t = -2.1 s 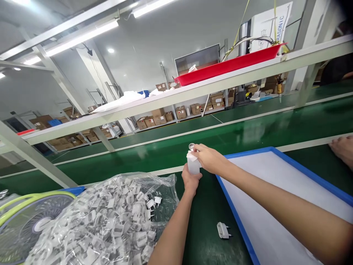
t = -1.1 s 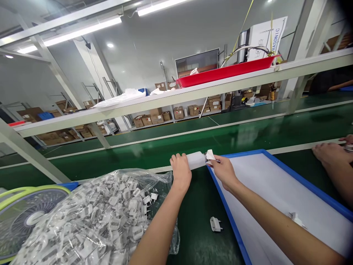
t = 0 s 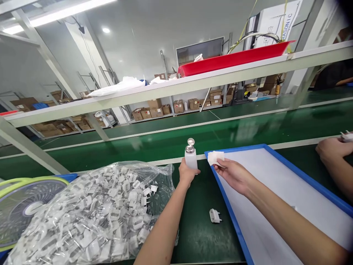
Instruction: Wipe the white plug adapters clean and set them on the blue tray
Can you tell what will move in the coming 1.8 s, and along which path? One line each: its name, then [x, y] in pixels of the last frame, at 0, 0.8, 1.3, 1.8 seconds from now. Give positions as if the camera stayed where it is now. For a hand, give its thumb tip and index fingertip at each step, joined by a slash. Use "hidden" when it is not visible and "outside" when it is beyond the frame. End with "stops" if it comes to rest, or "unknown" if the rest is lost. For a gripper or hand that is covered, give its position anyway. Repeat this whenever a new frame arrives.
small white wiping cloth: [215, 158] [227, 216] [210, 233] [208, 230]
white plug adapter: [215, 216] [209, 218] [205, 223] [204, 221]
left hand: [195, 162]/[191, 159] [205, 222]/[214, 212] [196, 224]/[206, 217] [195, 222]/[207, 217]
right hand: [214, 155]/[212, 156] [227, 225]/[220, 211] [218, 250]/[212, 222] [213, 239]/[205, 219]

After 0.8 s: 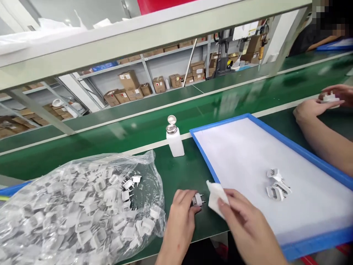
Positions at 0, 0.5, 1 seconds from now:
small white wiping cloth: [217, 197] [200, 217] [197, 213]
left hand: [193, 205]/[202, 193] [184, 208]/[195, 199] [184, 207]/[195, 199]
right hand: [217, 207]/[208, 193] [208, 229]/[201, 207] [203, 221]/[194, 203]

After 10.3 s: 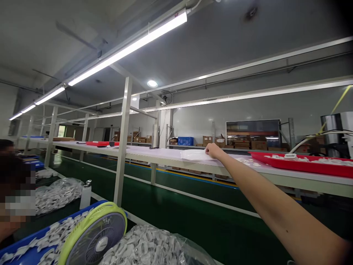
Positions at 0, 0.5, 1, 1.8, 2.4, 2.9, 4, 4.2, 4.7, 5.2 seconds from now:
white wiping cloth: [201, 154] [225, 138] hidden hidden hidden hidden hidden hidden hidden hidden
right hand: [203, 151]/[205, 149] [218, 129]/[221, 128] unknown

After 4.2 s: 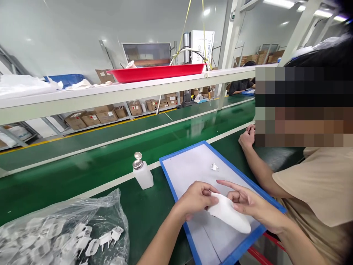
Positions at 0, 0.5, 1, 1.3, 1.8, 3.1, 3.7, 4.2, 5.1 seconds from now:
white wiping cloth: [227, 212] [229, 212] [227, 210] [226, 210] [225, 207] [226, 202] [218, 206] [201, 217] [190, 231]
left hand: [220, 201]/[221, 199] [209, 205]/[216, 206] [211, 201]/[218, 202] [209, 200]/[215, 198] [207, 202]/[214, 197] [234, 210]/[229, 201] [221, 201]/[221, 212] [193, 207]/[196, 212] [111, 245]/[119, 233]
right hand: [228, 203]/[217, 183] [236, 204]/[239, 206] [235, 203]/[234, 201] [237, 205]/[235, 204] [237, 201]/[235, 201] [230, 193]/[231, 193] [222, 186]/[219, 172] [213, 232]/[195, 226] [188, 228]/[185, 224]

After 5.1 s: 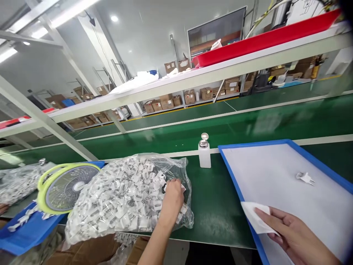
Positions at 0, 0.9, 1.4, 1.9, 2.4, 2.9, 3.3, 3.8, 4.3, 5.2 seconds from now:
white dispenser bottle with metal cap: [205, 154] [205, 154] [205, 152] [206, 151] [213, 148] [209, 148] [205, 150] [207, 154] stops
white wiping cloth: [257, 218] [203, 145] [202, 143] [205, 143] [228, 151] [213, 138] [203, 145] [236, 176] [236, 208] [213, 210]
white plug adapter: hidden [217, 208] [212, 210] [212, 210] [212, 210] [212, 210] [212, 210] [212, 210] [215, 210] [209, 214]
left hand: [181, 188]/[186, 184] [215, 220]/[221, 206] unknown
right hand: [256, 214]/[249, 209] [202, 152]/[200, 146] [202, 148]/[201, 143] [204, 149]/[203, 143] [223, 151]/[225, 147] [210, 143]/[211, 138] [200, 150]/[200, 145] [240, 176]/[233, 175] [237, 205]/[231, 201] [217, 225]/[206, 206]

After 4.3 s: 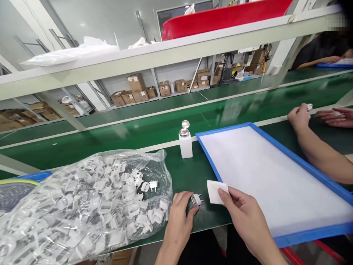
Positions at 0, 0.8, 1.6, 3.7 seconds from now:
white wiping cloth: [217, 192] [195, 200] hidden [233, 224]
white plug adapter: [196, 199] [191, 205] [202, 208] [225, 209]
left hand: [193, 205]/[196, 194] [184, 209]/[196, 203] [206, 212]/[201, 203] [211, 215]/[218, 200]
right hand: [217, 190]/[211, 187] [200, 214]/[188, 199] unknown

